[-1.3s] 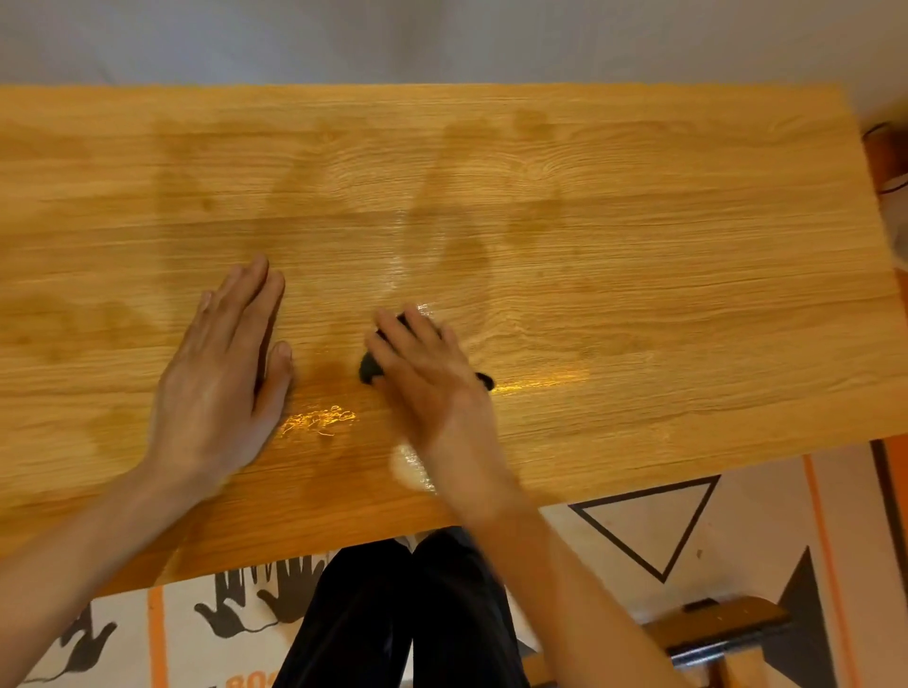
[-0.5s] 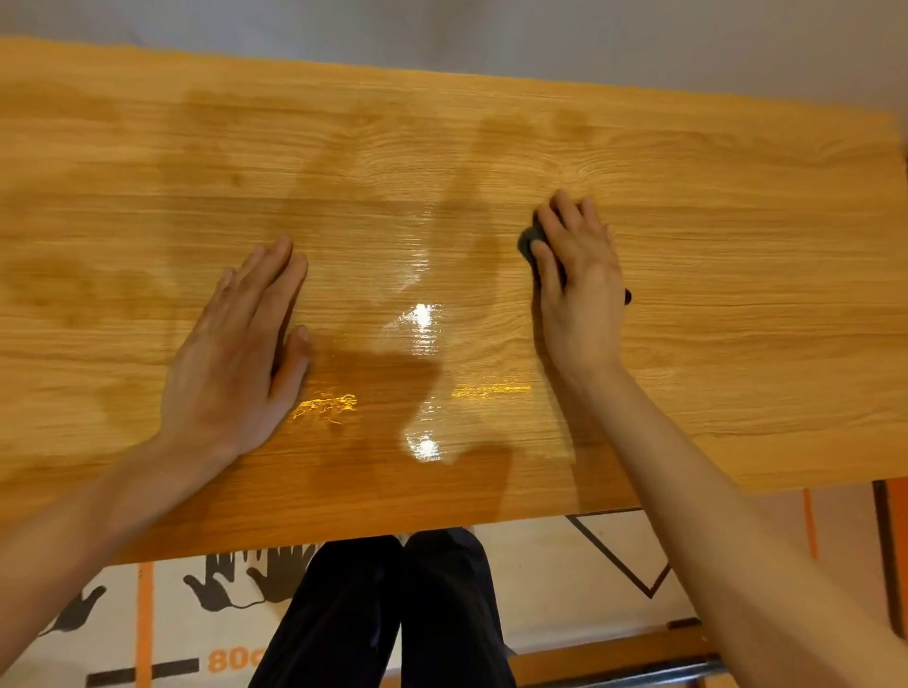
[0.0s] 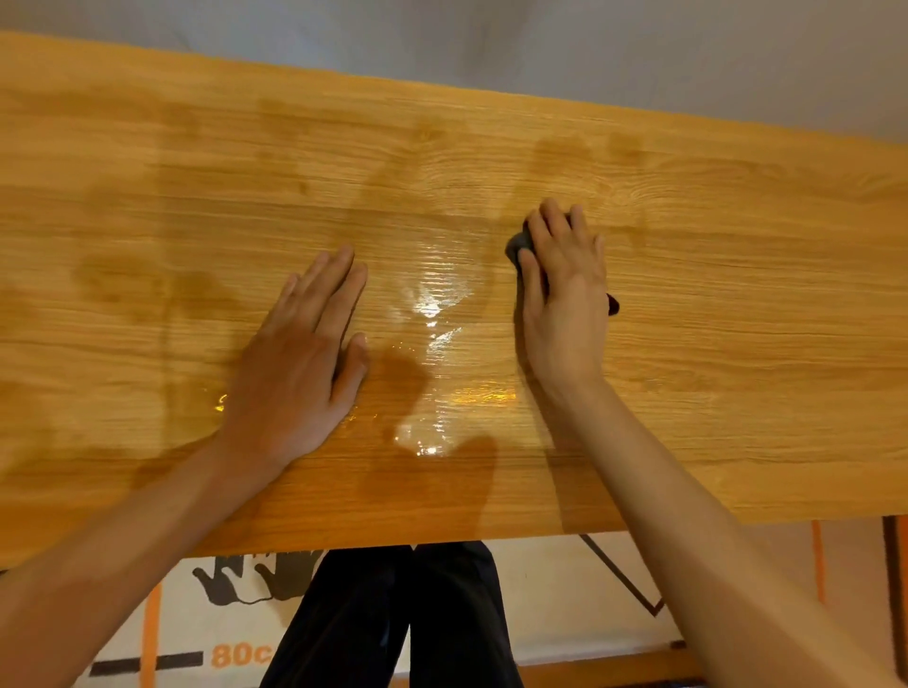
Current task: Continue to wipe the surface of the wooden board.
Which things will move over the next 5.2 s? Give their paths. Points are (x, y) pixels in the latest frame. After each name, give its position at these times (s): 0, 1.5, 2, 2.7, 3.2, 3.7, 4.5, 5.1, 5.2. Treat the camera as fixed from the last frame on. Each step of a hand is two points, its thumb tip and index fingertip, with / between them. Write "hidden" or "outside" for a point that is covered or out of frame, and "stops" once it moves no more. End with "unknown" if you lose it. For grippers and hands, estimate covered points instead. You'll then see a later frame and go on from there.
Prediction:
dark gray cleaning cloth: (548, 265) (558, 282) (449, 225) (606, 239) (617, 193) (575, 161) (497, 247) (584, 143) (501, 127)
left hand: (361, 329)/(354, 262) (365, 236)/(355, 180) (368, 202)/(350, 146) (368, 204)/(354, 144) (365, 203)/(352, 144) (363, 204)/(350, 146) (366, 207)/(351, 154) stops
right hand: (534, 250)/(540, 215) (553, 301)/(536, 259) (432, 246)/(425, 184) (598, 250)/(579, 213) (602, 202)/(590, 162) (562, 165)/(558, 117) (476, 264)/(469, 213) (567, 127)/(597, 85) (481, 130)/(494, 73)

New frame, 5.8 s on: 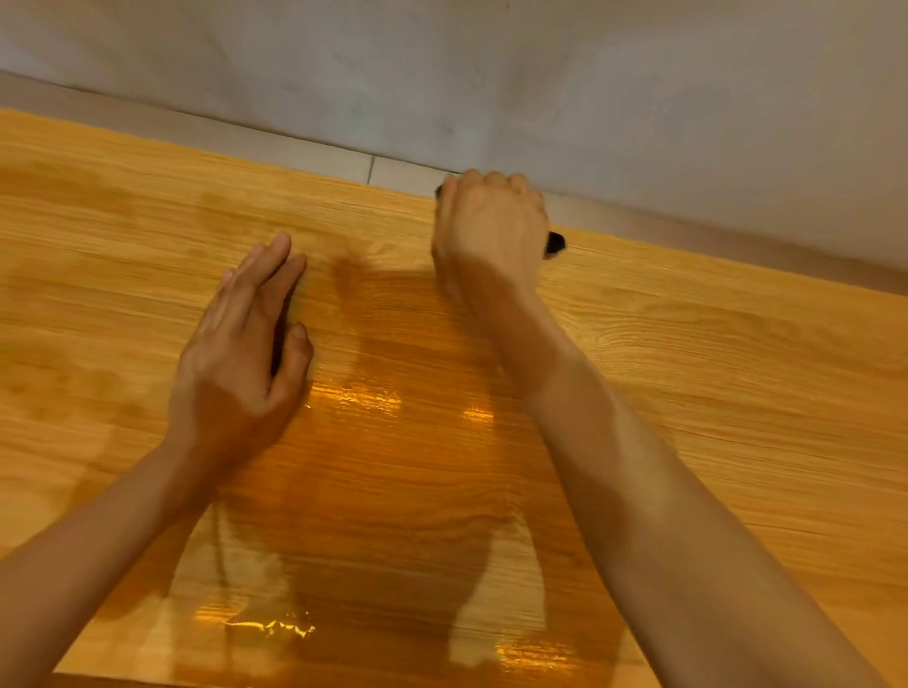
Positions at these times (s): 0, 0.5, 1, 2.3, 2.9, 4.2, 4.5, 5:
dark gray cleaning cloth: (494, 217) (579, 238) (491, 210) (112, 142) (141, 300) (258, 287) (301, 220) (345, 227)
left hand: (292, 323)/(290, 254) (303, 322)/(293, 260) (147, 291)/(147, 228) (95, 295)/(75, 222) (81, 288)/(70, 218) stops
right hand: (460, 167)/(464, 197) (562, 194)/(561, 226) (484, 181)/(490, 217) (67, 114)/(104, 118) (116, 324)/(116, 264) (238, 289)/(256, 230) (276, 210)/(295, 161) (325, 219)/(348, 172)

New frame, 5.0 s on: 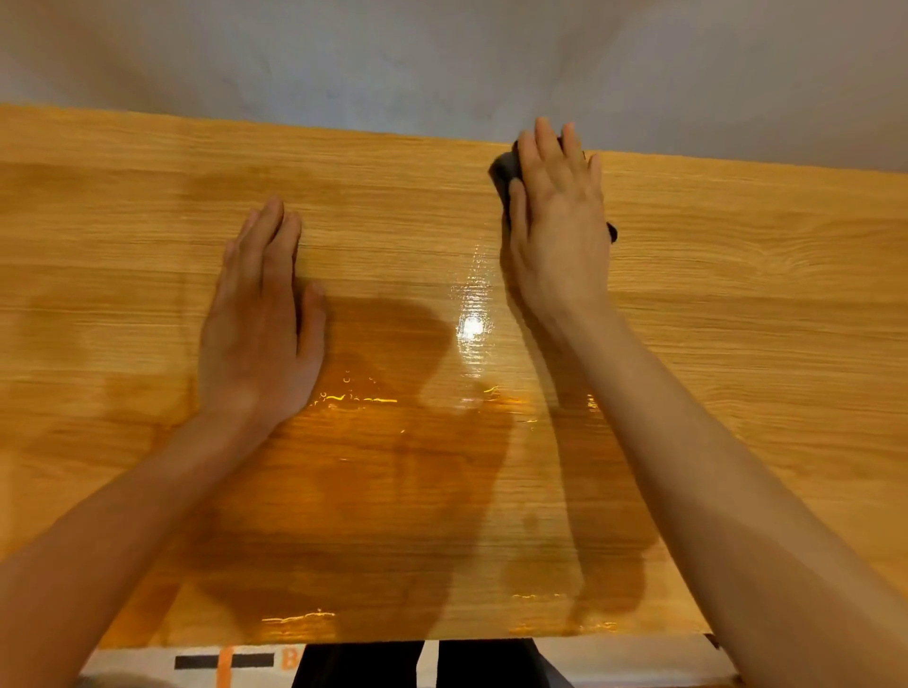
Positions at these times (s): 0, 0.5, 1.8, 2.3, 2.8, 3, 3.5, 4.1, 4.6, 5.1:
dark gray cleaning cloth: (539, 187) (599, 253) (589, 379) (604, 379) (533, 404) (580, 378) (597, 396) (442, 547) (418, 395) (379, 399)
left hand: (307, 280)/(281, 219) (306, 278)/(281, 217) (251, 391)/(217, 326) (252, 393)/(216, 330) (247, 390)/(216, 327) (245, 391)/(214, 329) (245, 386)/(216, 322) (245, 389)/(211, 321) (197, 473)/(171, 394) (195, 464)/(174, 388)
right hand: (528, 180)/(537, 134) (600, 241)/(608, 197) (571, 377)/(578, 322) (591, 384)/(583, 332) (516, 404)/(508, 350) (565, 369)/(573, 315) (580, 385)/(593, 336) (411, 535)/(416, 482) (392, 386)/(399, 331) (362, 393)/(360, 363)

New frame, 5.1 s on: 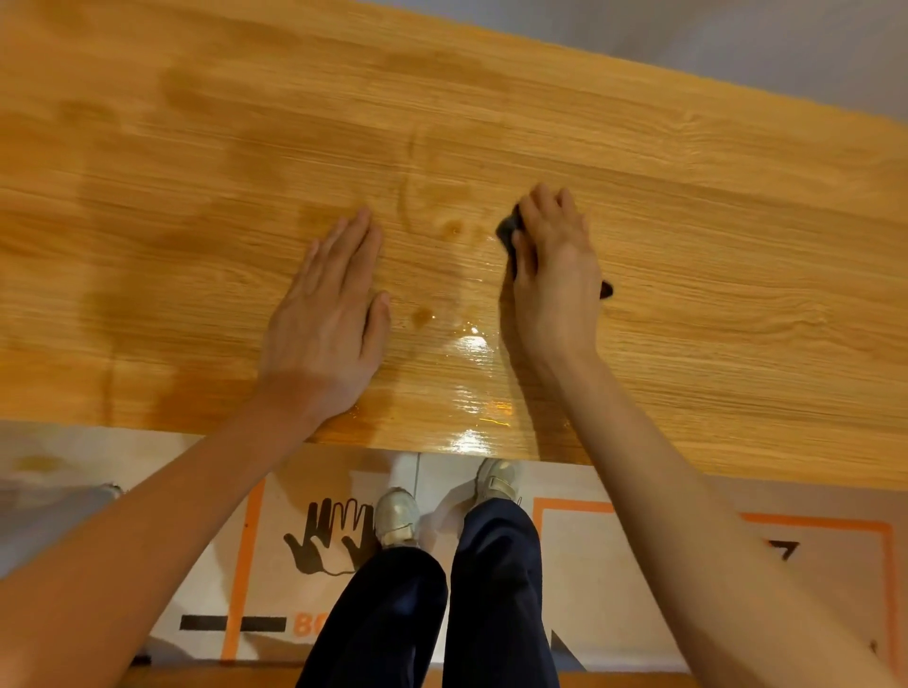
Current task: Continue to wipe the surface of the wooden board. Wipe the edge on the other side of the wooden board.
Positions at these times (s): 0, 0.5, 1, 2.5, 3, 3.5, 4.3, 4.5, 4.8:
dark gray cleaning cloth: (539, 251) (518, 288) (606, 387) (648, 456) (547, 437) (570, 445) (351, 420) (345, 420) (371, 420)
left hand: (381, 286)/(365, 222) (381, 286)/(367, 220) (381, 285)/(368, 221) (330, 327)/(310, 270) (325, 322)/(305, 285) (319, 321)/(303, 264) (188, 295)/(189, 237) stops
right hand: (531, 239)/(523, 221) (507, 279)/(507, 238) (602, 378)/(606, 338) (664, 476)/(645, 406) (547, 457)/(546, 412) (565, 468)/(575, 411) (361, 446)/(343, 399) (367, 449)/(345, 402) (366, 452)/(356, 395)

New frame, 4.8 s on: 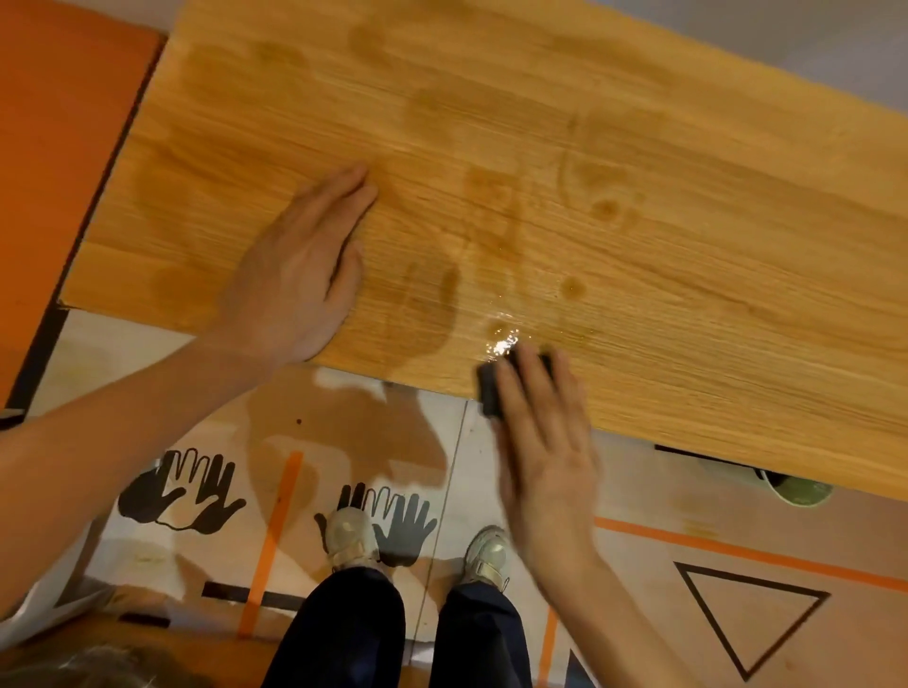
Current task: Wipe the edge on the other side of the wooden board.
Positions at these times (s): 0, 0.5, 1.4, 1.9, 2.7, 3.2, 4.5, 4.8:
dark gray cleaning cloth: (514, 384) (608, 324) (544, 271) (516, 219) (442, 212) (466, 230) (598, 137) (574, 230)
left hand: (356, 235)/(364, 180) (358, 240)/(367, 184) (356, 237)/(365, 178) (354, 232)/(365, 171) (357, 239)/(369, 180) (359, 237)/(369, 184) (375, 82)/(378, 38) (378, 86)/(386, 35)
right hand: (498, 417)/(507, 356) (606, 333)/(634, 291) (539, 265)/(545, 230) (510, 217)/(515, 182) (428, 230)/(416, 181) (438, 243)/(440, 193) (584, 144)/(584, 96) (546, 253)/(529, 216)

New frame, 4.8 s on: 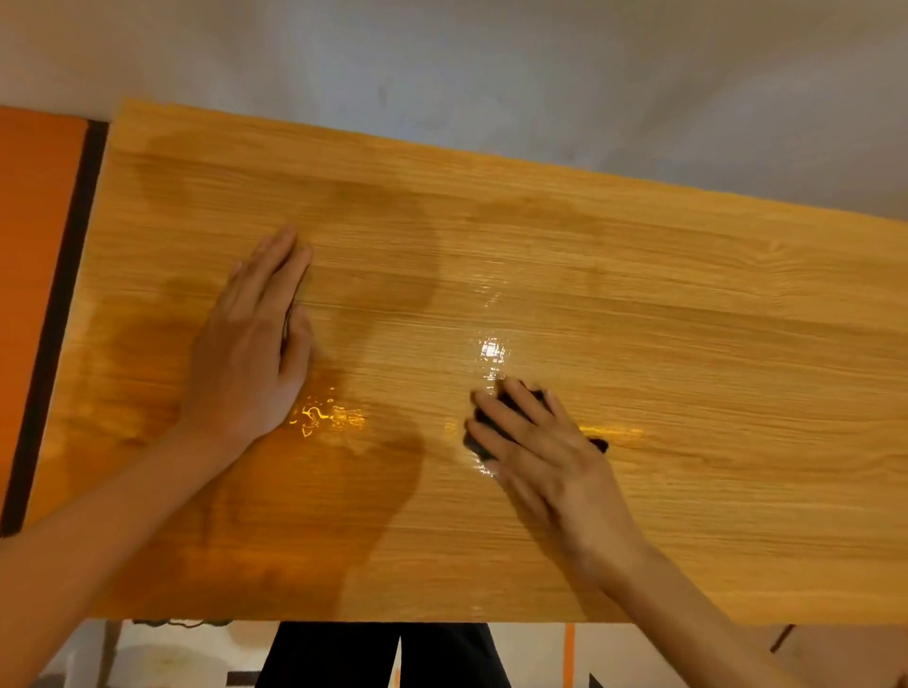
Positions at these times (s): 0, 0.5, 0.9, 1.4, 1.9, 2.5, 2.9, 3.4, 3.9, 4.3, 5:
dark gray cleaning cloth: (516, 426) (542, 402) (471, 407) (422, 386) (417, 336) (468, 241) (531, 221) (552, 180) (495, 162) (521, 157) (431, 144)
left hand: (298, 303)/(299, 242) (303, 306)/(300, 244) (300, 305)/(298, 246) (299, 300)/(297, 243) (300, 302)/(297, 240) (308, 302)/(302, 243) (301, 299)/(298, 242) (303, 296)/(297, 244) (303, 303)/(296, 246) (304, 304)/(304, 246) (183, 281)/(157, 220)
right hand: (492, 454)/(470, 414) (523, 416)/(499, 375) (436, 415)/(422, 380) (385, 402)/(371, 365) (393, 341)/(384, 299) (449, 241)/(452, 195) (511, 222)/(518, 162) (534, 165)/(537, 130) (471, 125)/(481, 141) (507, 126)/(526, 180) (410, 107)/(439, 163)

